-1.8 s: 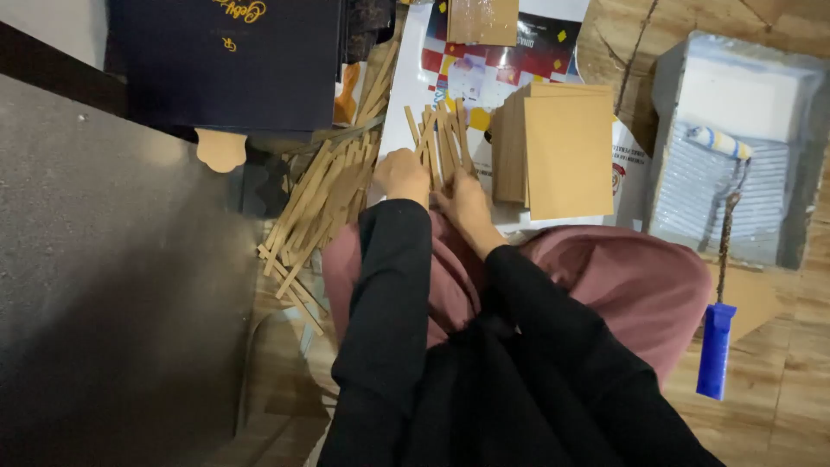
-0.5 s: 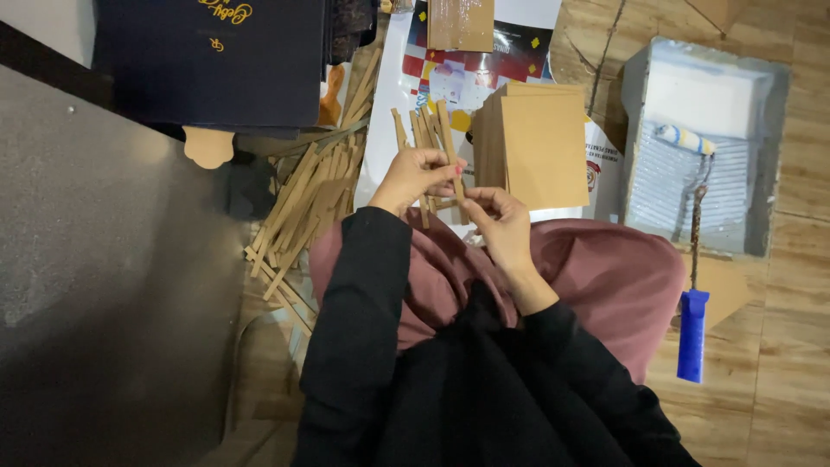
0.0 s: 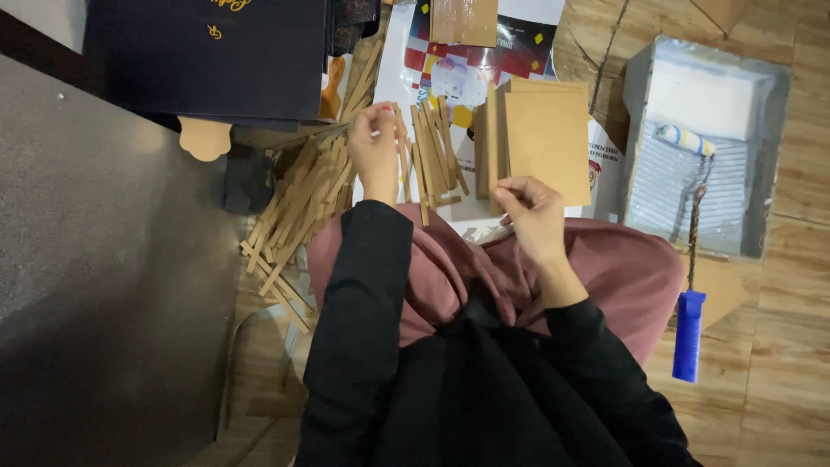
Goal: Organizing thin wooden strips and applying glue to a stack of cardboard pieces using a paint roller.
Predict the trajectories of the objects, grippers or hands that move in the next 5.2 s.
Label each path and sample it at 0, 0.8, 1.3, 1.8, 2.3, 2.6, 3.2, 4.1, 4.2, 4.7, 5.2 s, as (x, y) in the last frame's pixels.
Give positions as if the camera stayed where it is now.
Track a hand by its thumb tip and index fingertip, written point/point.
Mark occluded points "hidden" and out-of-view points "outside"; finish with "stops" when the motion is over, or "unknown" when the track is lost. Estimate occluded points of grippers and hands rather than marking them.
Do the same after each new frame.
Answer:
thin tan strip: (492, 148) (439, 149) (435, 151) (452, 144) (468, 149) (488, 146) (515, 150) stops
thin tan strip: (398, 143) (400, 138) (409, 151) (448, 156) (452, 149) (443, 139) (442, 140) (449, 139) (451, 138) (455, 156) (541, 130)
left hand: (387, 113)/(389, 108) (389, 112)/(394, 105) (414, 143)/(409, 133) (452, 161)/(446, 161) (458, 160)/(450, 155) (448, 150)/(442, 149) (446, 150)/(438, 149) (452, 149)/(446, 147) (454, 150)/(448, 148) (462, 155)/(449, 156) (454, 147)/(453, 150)
right hand: (496, 189)/(498, 186) (430, 183)/(438, 180) (427, 188)/(439, 183) (454, 183)/(456, 181) (462, 180)/(466, 181) (484, 180)/(486, 176) (524, 175)/(527, 165) (527, 166)/(527, 155) (497, 163)/(496, 158) (458, 172)/(465, 161) (536, 168)/(555, 135)

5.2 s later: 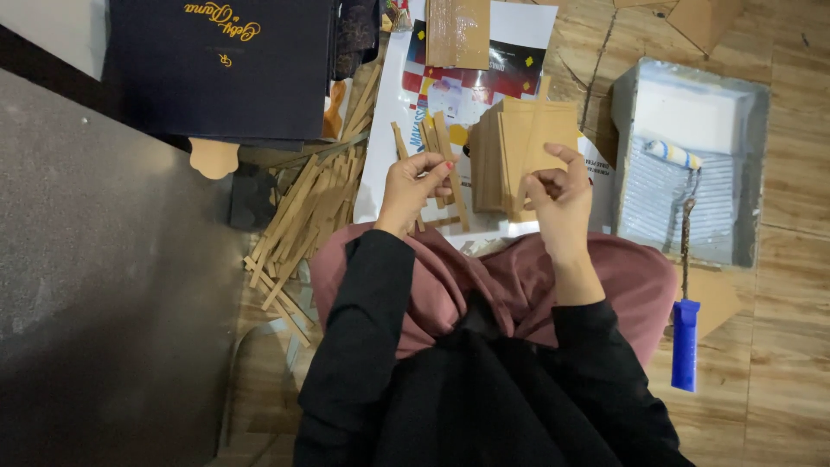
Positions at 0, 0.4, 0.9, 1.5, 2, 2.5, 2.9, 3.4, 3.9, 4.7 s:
thin tan strip: (533, 145) (502, 202) (405, 165) (474, 152) (555, 156) (547, 157) (540, 159) (538, 158) (573, 160) (526, 167)
left hand: (451, 162)/(451, 165) (417, 155)/(422, 163) (388, 136)/(402, 168) (453, 151)/(459, 140) (506, 217)/(500, 149) (517, 221)/(506, 153) (514, 219)/(508, 153) (511, 220)/(508, 153) (516, 226)/(507, 152) (513, 233)/(503, 150)
right hand: (530, 181)/(546, 150) (503, 205)/(495, 194) (428, 198)/(431, 190) (469, 194)/(473, 188) (530, 193)/(535, 184) (531, 193)/(535, 184) (524, 194)/(530, 186) (522, 196)/(528, 187) (585, 172)/(567, 173) (539, 176)/(540, 170)

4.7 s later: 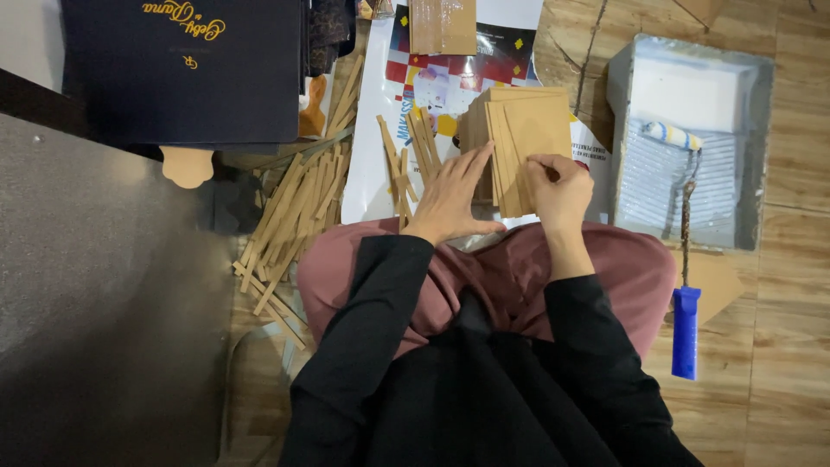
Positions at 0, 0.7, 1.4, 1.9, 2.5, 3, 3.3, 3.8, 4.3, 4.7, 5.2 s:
thin tan strip: hidden hidden hidden hidden hidden (420, 151) (409, 133) (420, 155) (445, 187) (476, 211) (541, 156)
left hand: (505, 228)/(491, 142) (505, 228)/(491, 145) (506, 227)/(489, 141) (381, 141)/(381, 133) (424, 165)/(414, 168) (414, 168)/(412, 172) (411, 156)/(409, 155) (430, 184)/(428, 182) (449, 209)/(449, 206) (482, 221)/(481, 216) (500, 218)/(485, 165)
right hand: (530, 167)/(531, 160) (535, 205)/(534, 183) (529, 206)/(526, 183) (565, 195)/(564, 181) (547, 193)/(546, 177) (544, 189)/(542, 176) (561, 183)/(559, 173) (481, 213)/(473, 205) (466, 224)/(454, 222) (486, 230)/(476, 229) (557, 190)/(561, 175)

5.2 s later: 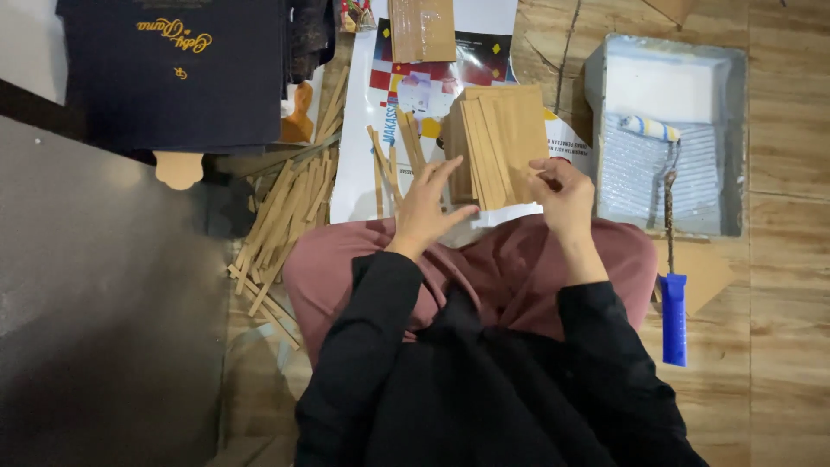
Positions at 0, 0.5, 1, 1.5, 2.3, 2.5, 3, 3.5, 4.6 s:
thin tan strip: (515, 148) (500, 150) stops
thin tan strip: hidden hidden hidden hidden hidden hidden hidden (414, 152) (444, 206)
left hand: (477, 208)/(460, 157) (488, 215)/(468, 147) (489, 214)/(468, 146) (491, 216)/(471, 146) (490, 214)/(470, 143) (479, 232)/(451, 151) (392, 154)/(389, 158) (413, 152)/(405, 157) (456, 219)/(460, 217)
right hand: (533, 180)/(536, 166) (517, 179)/(521, 167) (511, 185)/(512, 174) (504, 199)/(518, 169) (507, 212)/(509, 171) (509, 218)/(523, 159) (524, 184)/(523, 169) (525, 185)/(528, 166) (471, 228)/(459, 240)

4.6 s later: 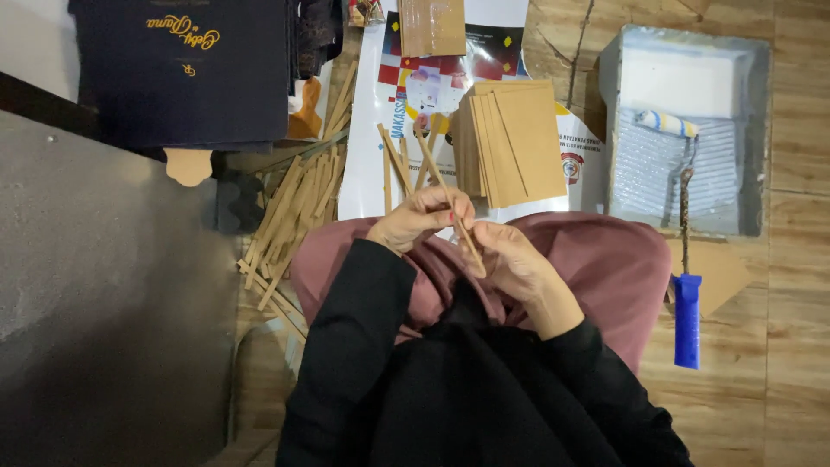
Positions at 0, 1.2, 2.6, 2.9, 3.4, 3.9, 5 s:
thin tan strip: (450, 202) (523, 135) (512, 144) stops
left hand: (462, 215)/(466, 213) (507, 213)/(480, 123) (505, 217)/(479, 131) (504, 215)/(479, 130) stops
right hand: (477, 224)/(465, 236) (540, 160)/(542, 148) (524, 209)/(529, 166) (522, 208)/(525, 164) stops

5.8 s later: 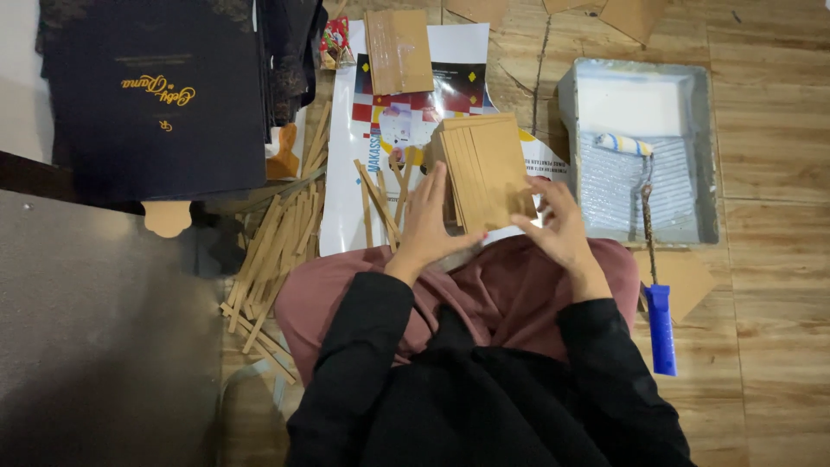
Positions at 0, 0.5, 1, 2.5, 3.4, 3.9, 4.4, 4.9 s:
left hand: (486, 236)/(442, 162) (476, 223)/(448, 171) (473, 235)/(449, 186) (446, 230)/(446, 194) (448, 224)/(446, 189) (453, 224)/(448, 196) (453, 223)/(453, 212) (452, 219)/(449, 213)
right hand: (509, 221)/(527, 184) (526, 226)/(532, 211) (524, 242)/(531, 221) (525, 230)/(533, 205) (525, 229)/(532, 207) (522, 228)/(529, 202) (517, 227)/(531, 202) (524, 222)/(530, 201)

